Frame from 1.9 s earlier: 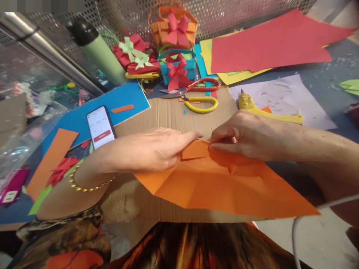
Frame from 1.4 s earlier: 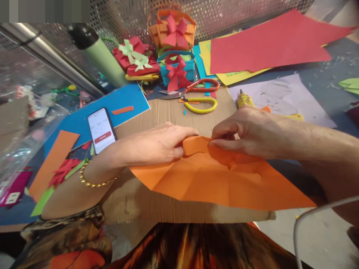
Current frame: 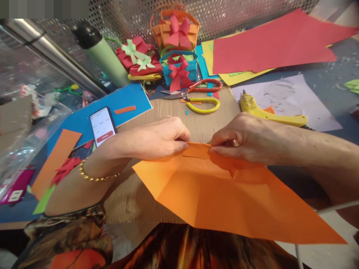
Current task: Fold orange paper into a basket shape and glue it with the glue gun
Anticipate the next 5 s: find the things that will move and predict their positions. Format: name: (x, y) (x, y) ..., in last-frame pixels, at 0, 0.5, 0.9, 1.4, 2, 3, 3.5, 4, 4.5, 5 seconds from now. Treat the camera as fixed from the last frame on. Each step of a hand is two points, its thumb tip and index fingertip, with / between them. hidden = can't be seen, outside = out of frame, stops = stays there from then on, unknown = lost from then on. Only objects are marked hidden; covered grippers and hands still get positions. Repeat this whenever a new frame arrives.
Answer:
creased orange paper sheet: (222, 193) (222, 192) (224, 200) (213, 200) (210, 192) (210, 200) (214, 218) (215, 216) (213, 208) (212, 206)
right hand: (214, 149)/(228, 157) (214, 149)/(227, 160) (214, 154)/(234, 164) (209, 142)/(227, 158) (229, 151)/(229, 165) (218, 162)/(226, 169) (220, 175)/(229, 174) (228, 166)/(239, 175) (223, 158)/(231, 169) (217, 159)/(223, 166)

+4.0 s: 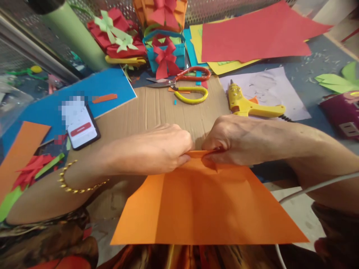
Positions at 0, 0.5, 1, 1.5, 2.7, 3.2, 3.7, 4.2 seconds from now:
creased orange paper sheet: (202, 203) (200, 197) (199, 194) (198, 194) (199, 197) (206, 192) (205, 185) (204, 189)
left hand: (184, 158)/(173, 166) (178, 157)/(172, 164) (181, 155)/(179, 162) (181, 153)/(182, 162) (194, 152)/(178, 162) (175, 147)/(165, 159) (170, 150)/(158, 160) (164, 147)/(157, 159)
right hand: (214, 155)/(225, 163) (210, 148)/(217, 158) (204, 149)/(210, 156) (205, 149)/(208, 156) unknown

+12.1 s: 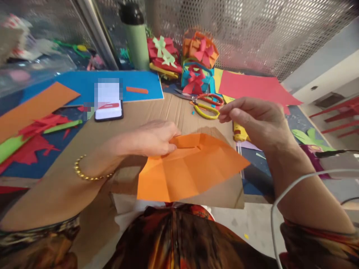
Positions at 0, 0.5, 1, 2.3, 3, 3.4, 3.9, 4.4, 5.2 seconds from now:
creased orange paper sheet: (188, 167) (189, 201) (189, 200) (188, 186) (192, 191) (193, 193) (185, 199) (193, 207) (193, 198)
left hand: (169, 151)/(168, 154) (169, 166)/(169, 169) (180, 163)/(169, 171) (168, 151)/(165, 161) unknown
right hand: (224, 112)/(221, 116) (201, 163)/(206, 167) (207, 158)/(207, 166) (196, 156)/(202, 163) (194, 159)/(201, 164) (194, 157)/(203, 164) (197, 161)/(199, 168) (198, 163)/(196, 169) (202, 164)/(210, 174)

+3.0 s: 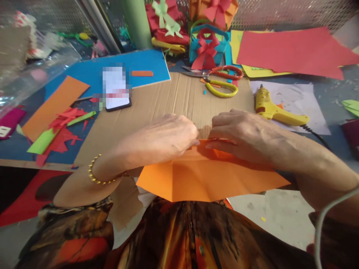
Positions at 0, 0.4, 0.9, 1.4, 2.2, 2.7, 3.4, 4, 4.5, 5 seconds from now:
creased orange paper sheet: (205, 174) (206, 176) (199, 182) (207, 190) (206, 181) (210, 181) (211, 186) (212, 130) (206, 116) (208, 108)
right hand: (207, 141)/(215, 148) (206, 139)/(217, 147) (210, 144)/(212, 152) (211, 145)/(210, 152) (216, 147)/(225, 157) (219, 151)/(237, 160) (222, 147)/(238, 160) (243, 83)/(239, 107) (217, 110)/(225, 124) (270, 68)/(251, 68)

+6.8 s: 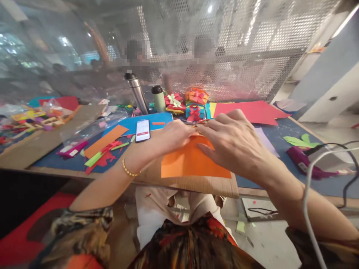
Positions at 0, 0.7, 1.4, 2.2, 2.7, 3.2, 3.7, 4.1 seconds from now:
creased orange paper sheet: (191, 161) (171, 135) (185, 136) (188, 146) (189, 145) (191, 142) (180, 151) (184, 152)
left hand: (190, 137)/(193, 141) (147, 111)/(154, 115) (177, 127)/(183, 105) (175, 120)/(174, 122) (176, 119)/(177, 124) (190, 128)/(182, 135) (174, 123)/(180, 121) (174, 126)/(181, 126)
right hand: (201, 139)/(204, 140) (183, 126)/(195, 128) (187, 120)/(191, 126) (189, 121)/(191, 126) (190, 123)/(194, 127) (191, 117)/(192, 124) (185, 125)/(177, 125) (183, 128)/(182, 130)

